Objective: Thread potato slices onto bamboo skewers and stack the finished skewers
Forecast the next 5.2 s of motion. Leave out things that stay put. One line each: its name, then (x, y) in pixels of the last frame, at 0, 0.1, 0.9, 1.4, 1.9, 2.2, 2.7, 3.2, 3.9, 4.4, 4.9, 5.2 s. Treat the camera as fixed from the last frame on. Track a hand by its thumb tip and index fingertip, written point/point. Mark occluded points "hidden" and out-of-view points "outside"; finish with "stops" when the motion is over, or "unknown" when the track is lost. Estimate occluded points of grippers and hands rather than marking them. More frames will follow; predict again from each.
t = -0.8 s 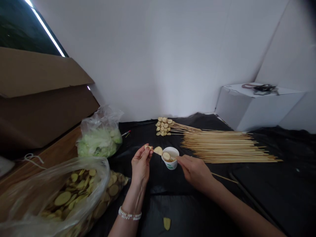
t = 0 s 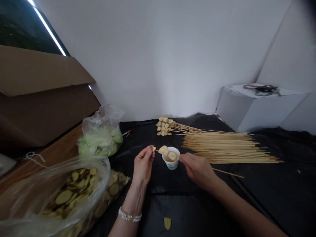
bamboo skewer with potato slices: (196, 163) (195, 164) (195, 164) (196, 165) (196, 166) (197, 165) (196, 164) (190, 165) (191, 143) (183, 131) (182, 128) (183, 128)
half-round potato slice: (153, 149) (153, 148) (154, 149) (155, 149) (155, 149) (156, 149) (156, 149) (153, 150) (168, 130) hidden hidden hidden
left hand: (153, 149)/(152, 147) (152, 149)/(152, 147) (154, 149)/(153, 148) (155, 150)/(154, 148) (156, 150)/(156, 148) (157, 150)/(157, 148) (158, 151)/(158, 149) (164, 154)/(162, 154) (175, 165)/(164, 143) (173, 163)/(165, 144) (172, 163)/(163, 143) (172, 161)/(162, 142)
right hand: (183, 161)/(178, 161) (183, 161)/(177, 162) (181, 161)/(177, 162) (182, 161)/(177, 162) (181, 162)/(177, 164) (182, 161)/(178, 163) (182, 161)/(178, 163) (179, 162)/(176, 165) (193, 144)/(189, 144) (181, 129)/(178, 131) (179, 126)/(177, 126) (193, 126)/(190, 126)

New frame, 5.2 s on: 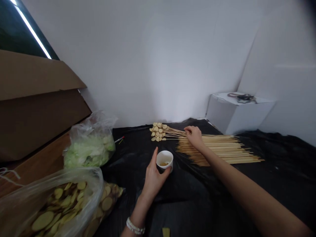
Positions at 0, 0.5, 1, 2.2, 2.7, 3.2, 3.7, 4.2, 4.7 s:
white paper cup: (164, 161) (171, 167) (172, 167) (172, 167) (170, 164) (170, 164) (169, 164) (175, 160) (176, 160)
left hand: (169, 167)/(158, 148) (174, 174)/(166, 150) (176, 175)/(166, 150) (177, 174)/(167, 150) (170, 170)/(163, 148) (168, 170)/(163, 149) (167, 172)/(163, 148) (169, 169)/(162, 149) (168, 166)/(170, 163)
right hand: (187, 131)/(184, 131) (195, 150)/(193, 152) (192, 152)/(189, 151) (186, 153)/(184, 153) (184, 153)/(178, 150) (181, 156)/(175, 153) (179, 158)/(174, 152) (180, 154)/(180, 156) (182, 155)/(180, 155)

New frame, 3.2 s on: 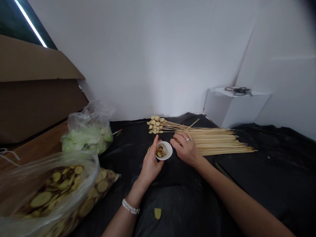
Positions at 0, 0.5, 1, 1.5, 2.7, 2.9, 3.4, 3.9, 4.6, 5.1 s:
white paper cup: (163, 151) (162, 151) (169, 148) (170, 148) (166, 155) (166, 156) (165, 155) stops
bamboo skewer: (188, 129) (182, 129) (180, 132) stops
left hand: (162, 158)/(157, 136) (161, 159)/(157, 136) (162, 156)/(156, 136) (161, 152)/(163, 149) (168, 160)/(169, 154) (168, 160)/(169, 154) (168, 160)/(170, 156) (165, 156)/(166, 157) (163, 151)/(165, 153) (164, 151)/(165, 152)
right hand: (175, 144)/(169, 141) (172, 145)/(168, 140) (174, 142)/(174, 144) (176, 143)/(175, 144) (168, 153)/(165, 151) (168, 153)/(165, 151) (168, 153)/(166, 152) (172, 146)/(173, 149) (172, 146)/(173, 149) (170, 149)/(167, 149)

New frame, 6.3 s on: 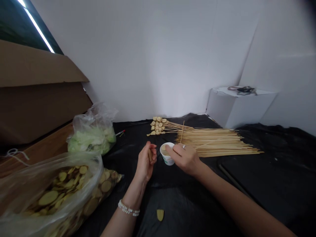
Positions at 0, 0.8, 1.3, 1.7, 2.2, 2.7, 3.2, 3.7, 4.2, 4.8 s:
bamboo skewer: hidden (206, 154) (199, 154) (201, 154) (203, 154) (200, 158) (201, 158) (205, 161) (201, 159) (198, 157)
small round potato slice: (169, 147) (164, 150) (163, 148) (163, 150) (159, 147) (156, 144) (156, 145) (157, 145) (157, 145) (153, 144)
left hand: (151, 142)/(156, 147) (163, 150)/(160, 142) (165, 151)/(162, 146) (159, 146)/(164, 147) (159, 149)/(160, 144) (156, 146)/(155, 144) (156, 146)/(156, 144) (158, 146)/(157, 145) (158, 146)/(159, 145) (153, 144)/(156, 146)
right hand: (171, 151)/(167, 147) (171, 148)/(170, 147) (168, 152)/(167, 150) (169, 152)/(166, 148) (171, 150)/(165, 140) (171, 152)/(165, 147) (171, 152)/(165, 147) (171, 153)/(166, 148) (171, 152)/(168, 149) (174, 151)/(171, 153)

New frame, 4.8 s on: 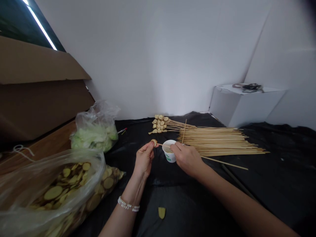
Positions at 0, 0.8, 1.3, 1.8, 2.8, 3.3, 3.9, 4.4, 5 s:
bamboo skewer: (200, 156) (203, 153) (203, 154) (196, 150) (200, 153) (201, 155) (202, 155) (202, 157) (201, 158)
small round potato slice: (154, 142) (156, 143) (158, 143) (152, 141) (156, 143) (158, 144) (159, 144) stops
left hand: (155, 142)/(158, 144) (158, 143)/(160, 145) (159, 144)/(162, 146) (153, 142)/(156, 142) (158, 143)/(161, 146) (160, 144)/(162, 146) (160, 145)/(163, 147) stops

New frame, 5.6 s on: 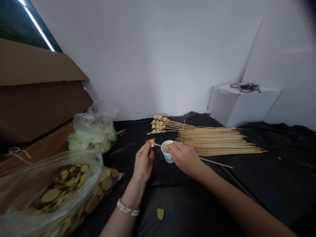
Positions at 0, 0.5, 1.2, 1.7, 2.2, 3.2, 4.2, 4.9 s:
bamboo skewer: (191, 155) (192, 159) (188, 159) (184, 156) (184, 156) (185, 157) (184, 154) (174, 155)
small round potato slice: (152, 142) (154, 143) (156, 144) (153, 143) (156, 144) (162, 146) (163, 147) (163, 151)
left hand: (151, 142)/(155, 141) (154, 143)/(158, 143) (155, 143)/(159, 143) (153, 142)/(157, 142) (156, 143)/(161, 144) (161, 146)/(166, 150) (163, 147)/(166, 153) (144, 143)/(159, 138)
right hand: (170, 150)/(170, 152) (171, 152)/(169, 155) (168, 151)/(169, 154) (170, 151)/(170, 155) (169, 151)/(170, 154) (168, 150)/(169, 153) (169, 151)/(168, 153) (163, 156)/(167, 159)

